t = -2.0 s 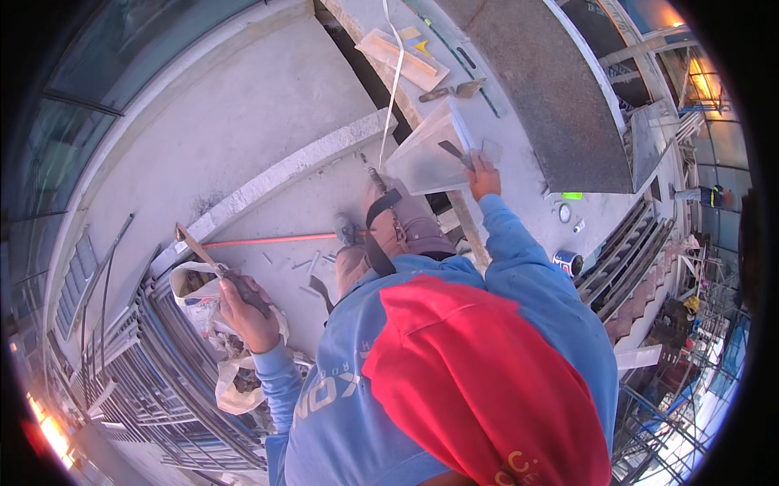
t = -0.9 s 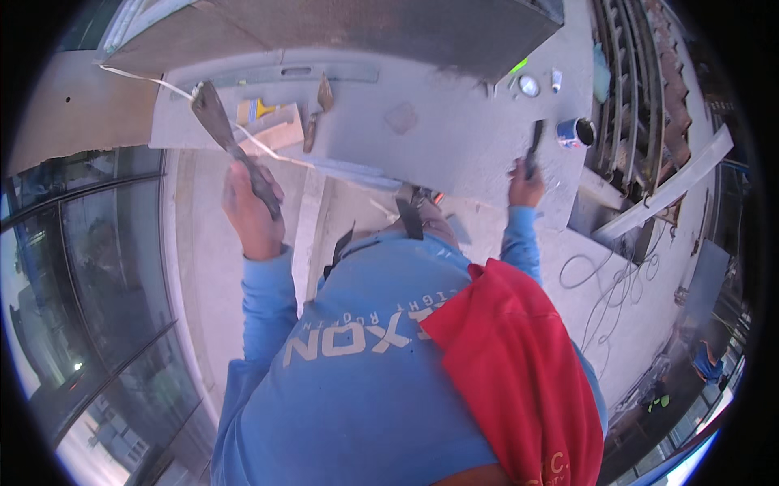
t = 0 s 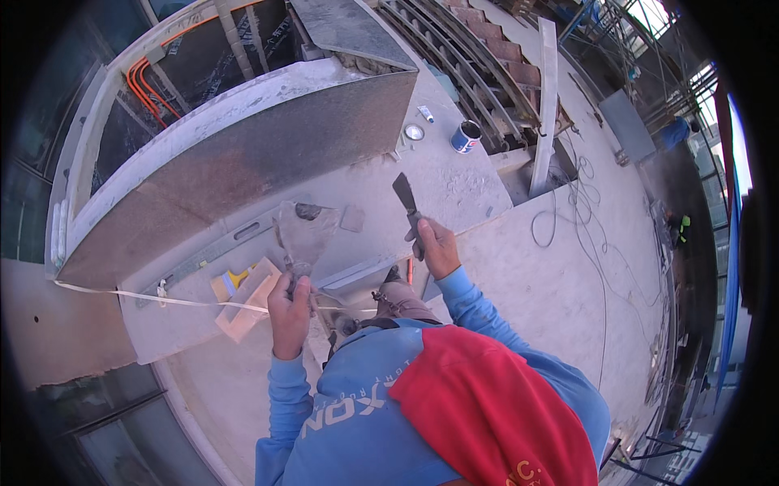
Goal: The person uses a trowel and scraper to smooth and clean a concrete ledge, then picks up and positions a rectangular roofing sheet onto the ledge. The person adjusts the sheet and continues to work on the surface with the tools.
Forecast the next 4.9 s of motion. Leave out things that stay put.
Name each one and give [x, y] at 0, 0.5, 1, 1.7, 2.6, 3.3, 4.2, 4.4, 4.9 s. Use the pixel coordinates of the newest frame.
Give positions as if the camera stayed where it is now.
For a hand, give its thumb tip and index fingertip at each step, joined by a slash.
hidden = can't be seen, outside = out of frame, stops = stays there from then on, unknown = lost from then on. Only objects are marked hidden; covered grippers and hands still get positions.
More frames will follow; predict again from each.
wide metal scraper: [301, 253] [341, 190] [363, 136] [346, 120] [231, 68] [217, 100] [222, 104] stops
narrow putty knife with dark handle: [411, 213] [461, 144] [454, 110] [418, 96] [440, 38] [411, 56] [407, 58] [408, 59] [401, 60]
left hand: [306, 278]/[309, 281] [339, 217]/[331, 216] [361, 156]/[355, 158] [333, 145]/[339, 160] [235, 90]/[224, 85] [224, 101]/[211, 100] [226, 93]/[215, 88] stops
right hand: [424, 222]/[412, 229] [467, 155]/[463, 155] [463, 119]/[461, 108] [443, 112]/[433, 87] [457, 42]/[451, 30] [416, 52]/[416, 48] [405, 50]/[412, 45] stops

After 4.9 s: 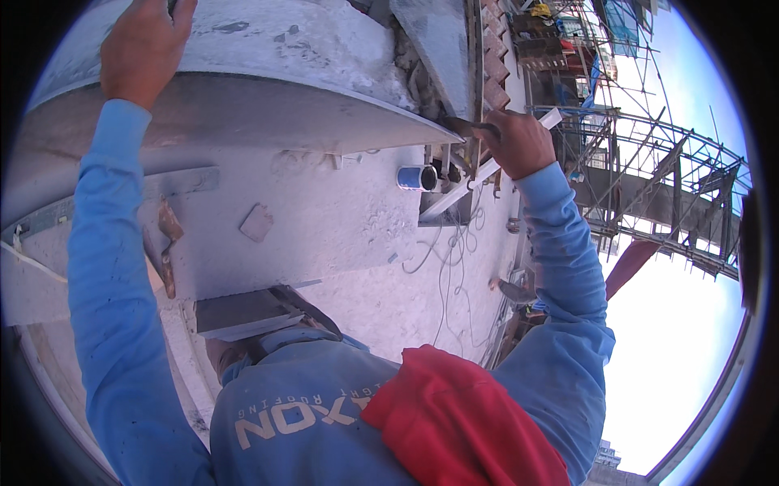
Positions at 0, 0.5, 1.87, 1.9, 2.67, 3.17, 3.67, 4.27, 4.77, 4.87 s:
wide metal scraper: [172, 6] [172, 5] [172, 8] [172, 9] [172, 13] hidden hidden outside [317, 91] [379, 224]
narrow putty knife with dark handle: [470, 128] [472, 124] [471, 123] [470, 123] [470, 120] [465, 115] [475, 136] [522, 153] [472, 247] [470, 238]
right hand: [481, 132]/[491, 127] [483, 127]/[493, 124] [480, 127]/[492, 128] [480, 128]/[492, 129] [491, 135]/[491, 131] [476, 117]/[481, 113] [481, 136]/[486, 133] [535, 170]/[543, 159] [468, 274]/[458, 256] [469, 271]/[461, 246]

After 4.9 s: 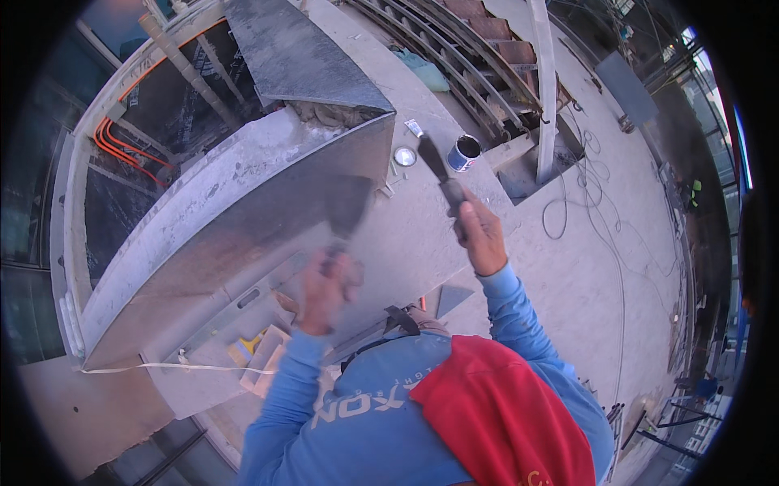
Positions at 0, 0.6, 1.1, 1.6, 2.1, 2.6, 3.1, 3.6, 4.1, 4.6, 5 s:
wide metal scraper: [342, 228] [365, 271] [345, 258] [322, 273] [330, 275] [336, 277] [366, 255] [364, 276] [367, 263] [357, 266] [395, 260]
narrow putty knife with dark handle: [446, 180] [419, 220] [429, 165] [414, 148] [409, 145] [428, 186] [399, 251] [392, 272] [395, 264] [397, 269] [430, 242]
left hand: [332, 251]/[339, 256] [357, 269]/[375, 278] [336, 269]/[352, 275] [316, 284]/[334, 286] [323, 286]/[340, 288] [333, 285]/[348, 287] [358, 268]/[376, 273] [354, 292]/[378, 299] [352, 286]/[376, 290] [354, 286]/[378, 289] [373, 283]/[390, 287]
right hand: [463, 209]/[453, 192] [420, 264]/[422, 232] [429, 200]/[436, 173] [414, 172]/[420, 149] [409, 171]/[414, 148] [435, 208]/[434, 190] [409, 287]/[404, 254] [417, 276]/[396, 304] [419, 276]/[401, 301] [424, 263]/[397, 293] [448, 245]/[418, 269]

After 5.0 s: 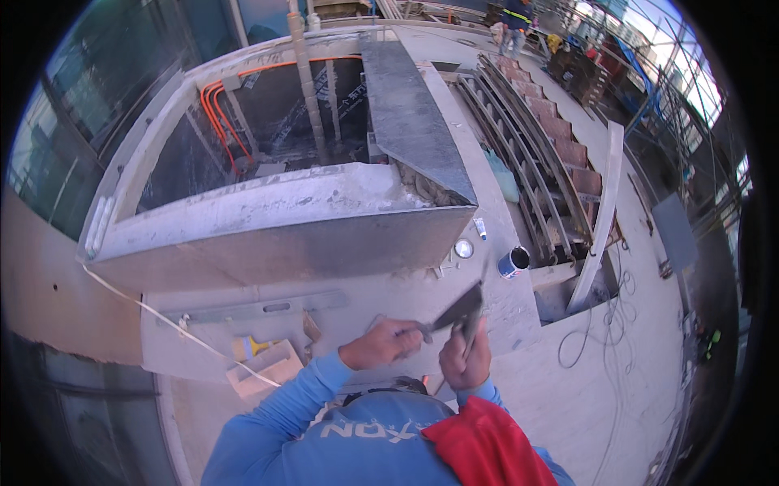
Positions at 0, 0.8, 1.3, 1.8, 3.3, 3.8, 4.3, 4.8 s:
wide metal scraper: [443, 318] [409, 323] [408, 324] [390, 301] [388, 276] [269, 171] [269, 182] [270, 185]
narrow putty knife with dark handle: [472, 316] [441, 319] [436, 318] [418, 337] [503, 237] [491, 193] [472, 190] [476, 190]
left hand: [420, 329]/[428, 340] [397, 334]/[408, 346] [402, 336]/[412, 347] [384, 312]/[391, 323] [353, 309]/[342, 294] [277, 184]/[260, 179] stops
right hand: [484, 324]/[455, 333] [455, 322]/[426, 342] [455, 320]/[426, 335] [449, 336]/[423, 355] [522, 271]/[525, 248] [497, 190]/[505, 182] [478, 180]/[484, 171] [476, 179]/[477, 165]

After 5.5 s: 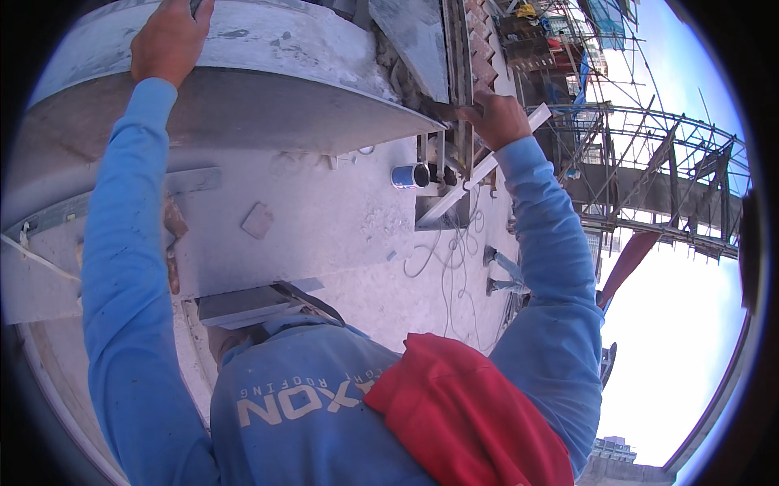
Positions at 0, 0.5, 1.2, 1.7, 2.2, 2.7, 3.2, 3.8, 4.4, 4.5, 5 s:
right hand: [462, 109]/[478, 108] [460, 118]/[473, 117] [462, 100]/[474, 92] [462, 103]/[472, 89] [461, 103]/[468, 84] [464, 103]/[476, 86] [457, 95]/[469, 84] [474, 100]/[476, 81] [457, 97]/[462, 80] [456, 99]/[457, 80] [461, 104]/[462, 86]

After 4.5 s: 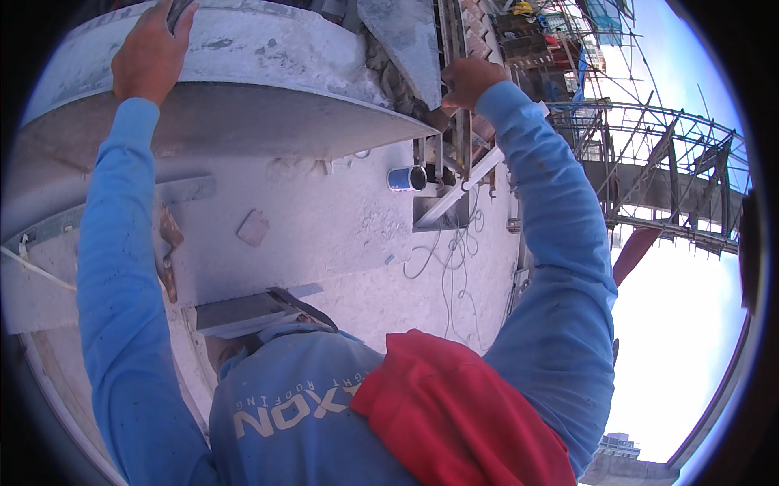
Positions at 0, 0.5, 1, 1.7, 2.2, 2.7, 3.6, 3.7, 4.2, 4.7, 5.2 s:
narrow putty knife with dark handle: [443, 113] [450, 116] [444, 114] [443, 114] [438, 102] [440, 107] [445, 109] [441, 106] [440, 101] [439, 100] [455, 125]
left hand: [191, 5]/outside [191, 6]/[174, 1] [187, 11]/[168, 5] [192, 6]/outside [189, 9]/[174, 2] [192, 9]/[174, 1] [192, 12]/[166, 3] stops
right hand: [450, 102]/[451, 82] [455, 107]/[455, 89] [450, 107]/[452, 87] [451, 103]/[452, 89] [449, 89]/[447, 73] [445, 98]/[449, 82] [453, 108]/[467, 102] [445, 105]/[457, 97] [452, 99]/[456, 89] [451, 94]/[455, 85] [466, 120]/[472, 112]

